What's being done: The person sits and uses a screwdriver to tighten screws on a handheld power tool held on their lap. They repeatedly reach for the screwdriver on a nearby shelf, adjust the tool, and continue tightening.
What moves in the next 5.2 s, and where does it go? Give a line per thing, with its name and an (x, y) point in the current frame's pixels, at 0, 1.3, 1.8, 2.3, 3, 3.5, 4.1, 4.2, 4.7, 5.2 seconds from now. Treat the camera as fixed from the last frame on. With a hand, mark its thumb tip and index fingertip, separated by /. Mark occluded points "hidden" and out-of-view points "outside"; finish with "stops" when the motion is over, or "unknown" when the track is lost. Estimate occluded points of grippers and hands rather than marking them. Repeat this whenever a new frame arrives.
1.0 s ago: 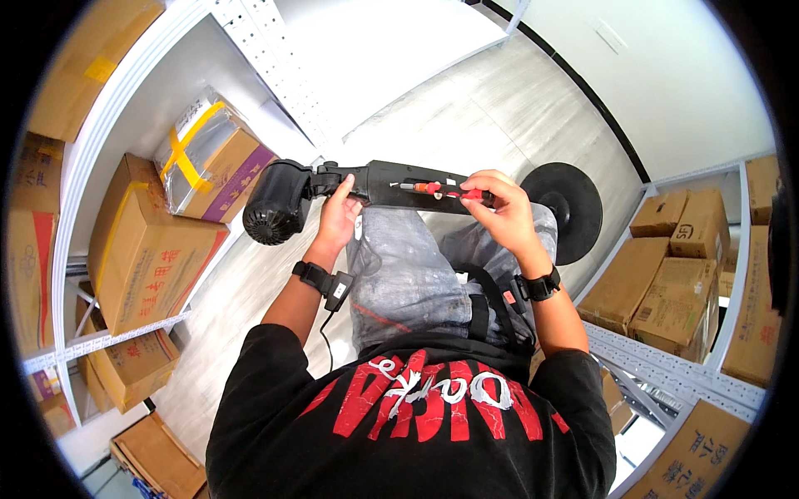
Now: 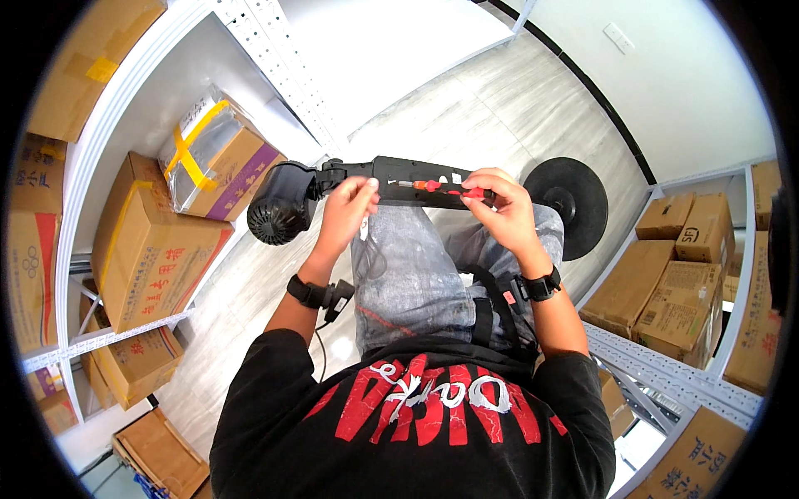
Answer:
black pedestal fan body with motor and round base: (409, 183) (426, 194) (422, 184) (414, 185) (412, 198) (410, 197) (417, 196) (418, 197) (415, 197) (411, 196)
red and black screwdriver: (446, 188) (464, 166) (475, 155) (470, 162) (462, 173) (460, 178) (498, 172) (498, 178) (488, 192) (480, 191)
left hand: (374, 184)/(378, 193) (443, 169)/(447, 167) (407, 161)/(395, 138) (378, 177)/(350, 169) (379, 190)/(356, 172) (377, 191)/(355, 173) (375, 188)/(355, 172) (374, 188)/(353, 171) (365, 186)/(349, 168) (361, 187)/(345, 169)
right hand: (469, 201)/(466, 185) (451, 175)/(456, 172) (464, 161)/(471, 165) (463, 175)/(464, 175) (459, 187)/(459, 187) (457, 191)/(461, 187) (495, 162)/(500, 164) (494, 172)/(495, 172) (492, 194)/(490, 187) (487, 195)/(483, 191)

